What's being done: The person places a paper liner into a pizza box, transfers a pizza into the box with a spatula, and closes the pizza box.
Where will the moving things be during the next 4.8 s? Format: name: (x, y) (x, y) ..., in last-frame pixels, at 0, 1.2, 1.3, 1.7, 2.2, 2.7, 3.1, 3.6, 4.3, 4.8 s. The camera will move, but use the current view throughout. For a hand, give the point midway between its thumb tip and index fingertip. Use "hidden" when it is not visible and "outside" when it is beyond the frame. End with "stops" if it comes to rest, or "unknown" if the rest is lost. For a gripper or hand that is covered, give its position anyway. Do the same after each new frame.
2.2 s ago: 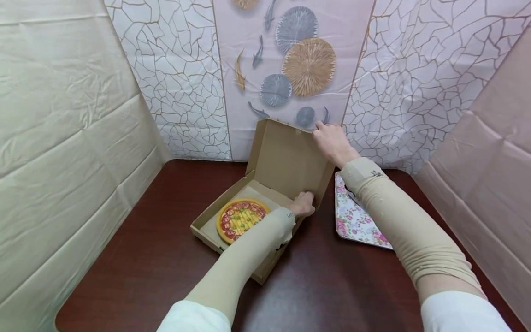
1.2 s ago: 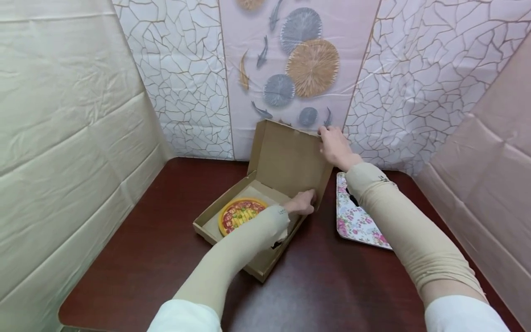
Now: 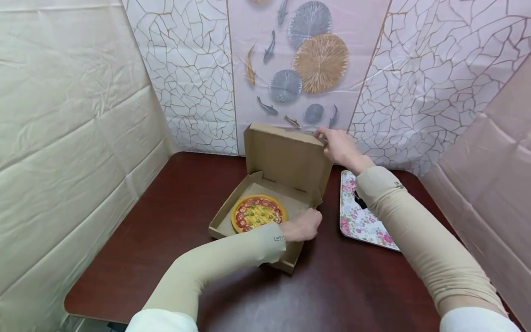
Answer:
left hand: (317, 228) (243, 185) (241, 189) (243, 194) (247, 169) (250, 156) (249, 156) (249, 155) (248, 149) (249, 157)
right hand: (327, 141) (327, 142) (325, 141) (325, 140) (326, 139) (328, 157) (325, 153) (325, 152) (324, 153) (325, 163)

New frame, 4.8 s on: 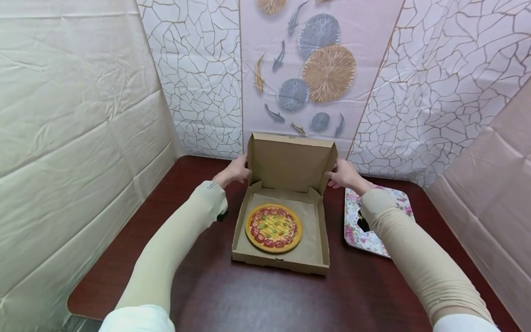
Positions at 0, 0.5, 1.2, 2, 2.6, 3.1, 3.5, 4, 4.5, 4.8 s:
left hand: (255, 163) (259, 183) (258, 188) (309, 190) (318, 198) unknown

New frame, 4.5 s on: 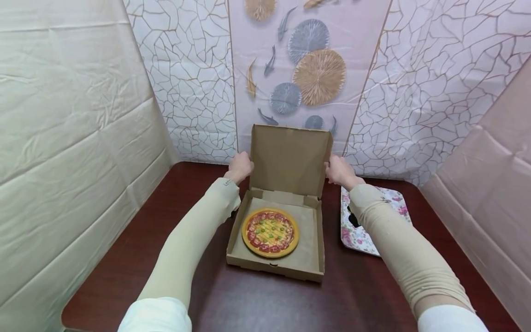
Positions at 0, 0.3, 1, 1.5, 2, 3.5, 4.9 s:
cardboard pizza box: (283, 197) (283, 197) (283, 198) (283, 198) (283, 201) (283, 211) (288, 199)
left hand: (255, 165) (256, 166) (255, 159) (255, 159) (255, 163) (255, 178) (258, 168)
right hand: (330, 165) (331, 164) (333, 166) (334, 167) (333, 167) (328, 183) (330, 174)

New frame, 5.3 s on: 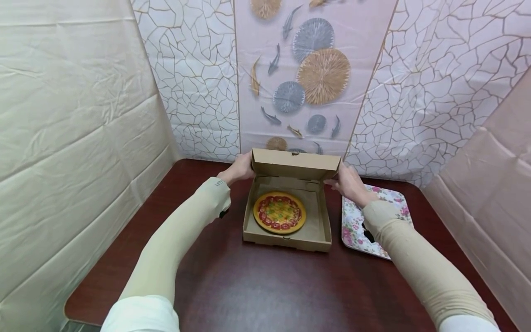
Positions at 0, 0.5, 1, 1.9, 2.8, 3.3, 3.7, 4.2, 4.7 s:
left hand: (262, 166) (263, 167) (262, 169) (262, 176) (261, 168) (262, 175) (262, 178) (263, 180) (264, 182)
right hand: (332, 173) (331, 177) (332, 180) (332, 185) (335, 179) (333, 185) (332, 189) stops

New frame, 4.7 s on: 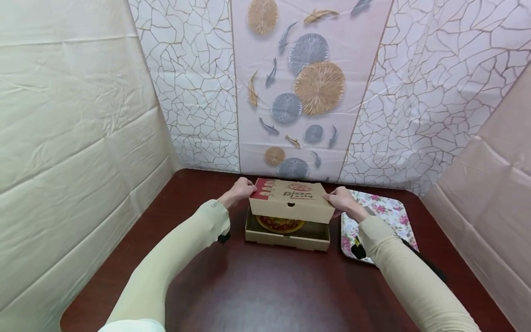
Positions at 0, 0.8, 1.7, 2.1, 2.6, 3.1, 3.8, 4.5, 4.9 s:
left hand: (262, 191) (261, 195) (262, 197) (268, 195) (270, 206) (268, 208) (266, 211) stops
right hand: (329, 198) (329, 203) (330, 205) (328, 206) (322, 208) (323, 213) (321, 218) stops

